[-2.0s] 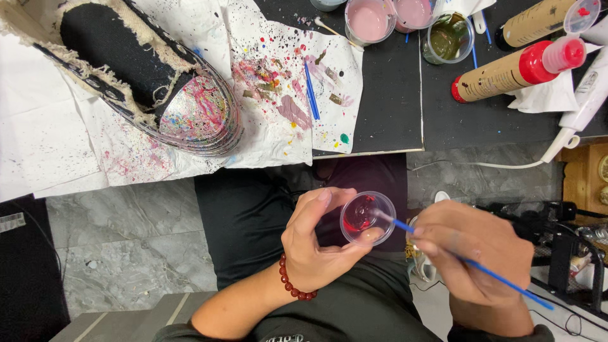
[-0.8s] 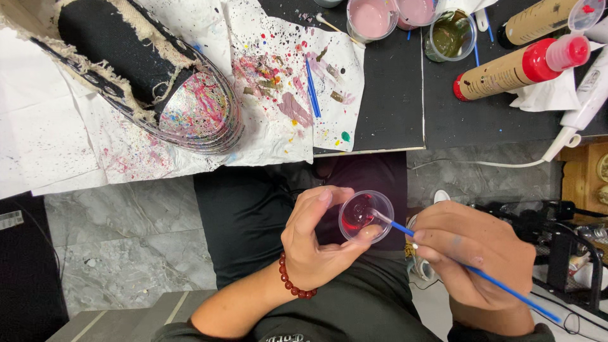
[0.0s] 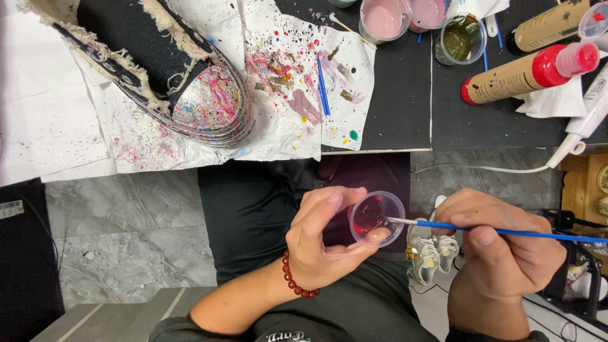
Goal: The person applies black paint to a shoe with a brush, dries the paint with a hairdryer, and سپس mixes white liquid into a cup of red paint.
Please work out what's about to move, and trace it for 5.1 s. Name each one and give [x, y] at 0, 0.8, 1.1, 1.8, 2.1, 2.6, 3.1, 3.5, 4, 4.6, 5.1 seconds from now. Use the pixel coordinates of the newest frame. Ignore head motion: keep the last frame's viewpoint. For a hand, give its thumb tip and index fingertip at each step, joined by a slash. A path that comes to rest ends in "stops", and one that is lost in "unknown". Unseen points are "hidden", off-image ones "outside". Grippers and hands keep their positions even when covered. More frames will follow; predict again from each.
clear plastic cup of dark red paint: [376, 219] [378, 220] [375, 219] [374, 222] [374, 223] [377, 220] [372, 212] stops
blue paintbrush: [498, 231] [490, 244] [470, 251] [466, 263] [463, 264] [461, 268] [448, 263] [453, 251] [443, 253] [451, 243] [454, 251]
left hand: [384, 227]/[337, 193] [384, 228]/[336, 192] [381, 226]/[335, 192] [379, 228]/[332, 194] [379, 231]/[329, 197] [382, 226]/[336, 197] [374, 216]/[340, 199] [372, 216]/[336, 198] [370, 216]/[333, 191] [372, 220]/[330, 189] [372, 223]/[330, 189]
right hand: [478, 231]/[462, 213] [454, 234]/[450, 222] [428, 236]/[430, 229] [414, 243]/[421, 233] [420, 242]/[425, 228] [420, 243]/[428, 235] [408, 240]/[419, 230] [408, 230]/[419, 224] [406, 228]/[413, 225] [403, 222]/[415, 218] [404, 233]/[411, 225]

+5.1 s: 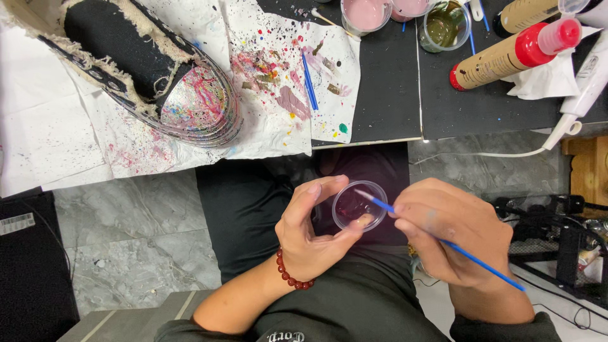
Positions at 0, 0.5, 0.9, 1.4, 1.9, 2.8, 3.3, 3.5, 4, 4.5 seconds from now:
clear plastic cup of dark red paint: [359, 206] [365, 202] [367, 203] [365, 200] [365, 203] [368, 206] [368, 217] [368, 222] stops
blue paintbrush: [439, 239] [446, 216] [459, 228] [454, 227] [431, 232] [432, 233] [459, 244] [454, 253] [459, 268] [460, 254]
left hand: [363, 218]/[316, 185] [366, 216]/[321, 178] [368, 218]/[321, 176] [368, 219]/[319, 174] [367, 222]/[319, 175] [371, 228]/[323, 176] [365, 238]/[320, 178] [364, 241]/[318, 179] [361, 242]/[316, 186] [359, 243]/[316, 184]
right hand: [391, 225]/[396, 216] [404, 206]/[413, 202] [407, 215]/[420, 210] [415, 212]/[429, 208] [398, 220]/[411, 213] [401, 217]/[414, 212] [404, 237]/[418, 228] [400, 240]/[417, 228] [396, 249]/[412, 234] [394, 236]/[409, 224]

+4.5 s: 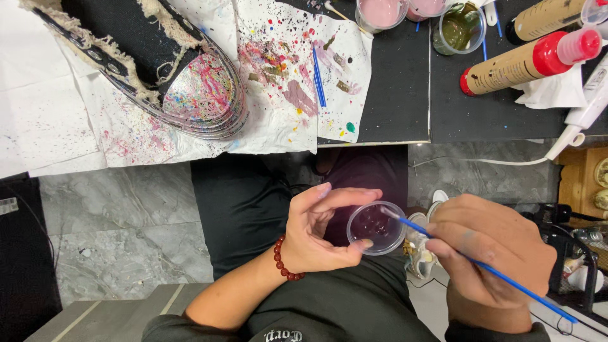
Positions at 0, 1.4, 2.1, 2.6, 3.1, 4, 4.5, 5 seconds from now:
clear plastic cup of dark red paint: [376, 228] [382, 196] [420, 127] [426, 122] [427, 112] stops
blue paintbrush: [479, 264] [477, 222] [476, 136] [472, 128] [477, 119] stops
white flip-cap bottle with tan label: hidden hidden outside outside outside hidden [463, 228] [399, 246]
left hand: [367, 245]/[328, 185] [381, 214]/[355, 167] [428, 154]/[442, 82] [433, 163]/[449, 79] outside unknown
right hand: [409, 242]/[426, 230] [446, 202]/[454, 204] [472, 132]/[468, 117] [468, 168]/[496, 114] [517, 163]/[535, 139] [512, 199]/[502, 185] outside/[571, 168] [439, 253]/[417, 210]

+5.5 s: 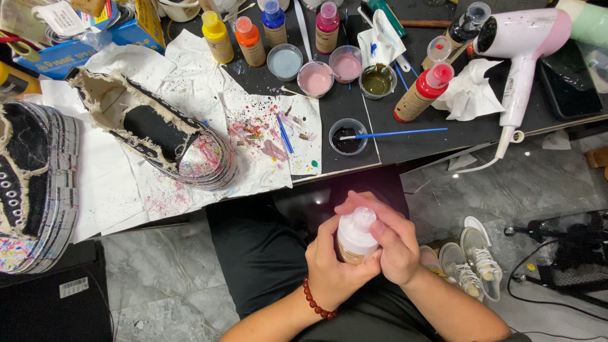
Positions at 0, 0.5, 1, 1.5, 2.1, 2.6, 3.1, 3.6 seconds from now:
white flip-cap bottle with tan label: [357, 237] [360, 242] [360, 242] [356, 240] [326, 215] [283, 120] [289, 93] [293, 94]
left hand: [382, 248]/[346, 214] [382, 251]/[348, 215] [381, 252]/[345, 215] [377, 246]/[340, 221] [342, 237]/[322, 191] [295, 130]/[312, 100] [310, 106]/[324, 89] [313, 106]/[328, 88]
right hand: [376, 224]/[354, 197] [380, 228]/[357, 205] [379, 228]/[356, 210] [380, 224]/[368, 197] [411, 178]/[397, 176] [419, 132]/[420, 131] stops

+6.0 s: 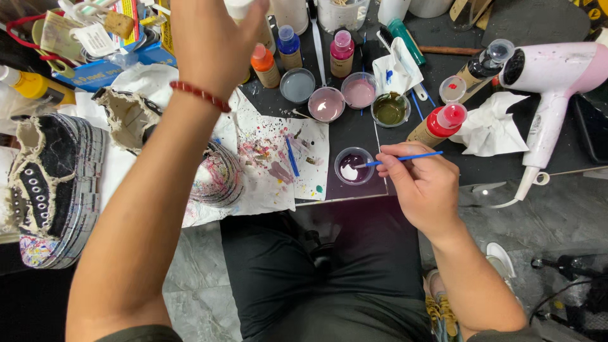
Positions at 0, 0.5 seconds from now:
left hand: [264, 5]/outside [358, 183]/[352, 120]

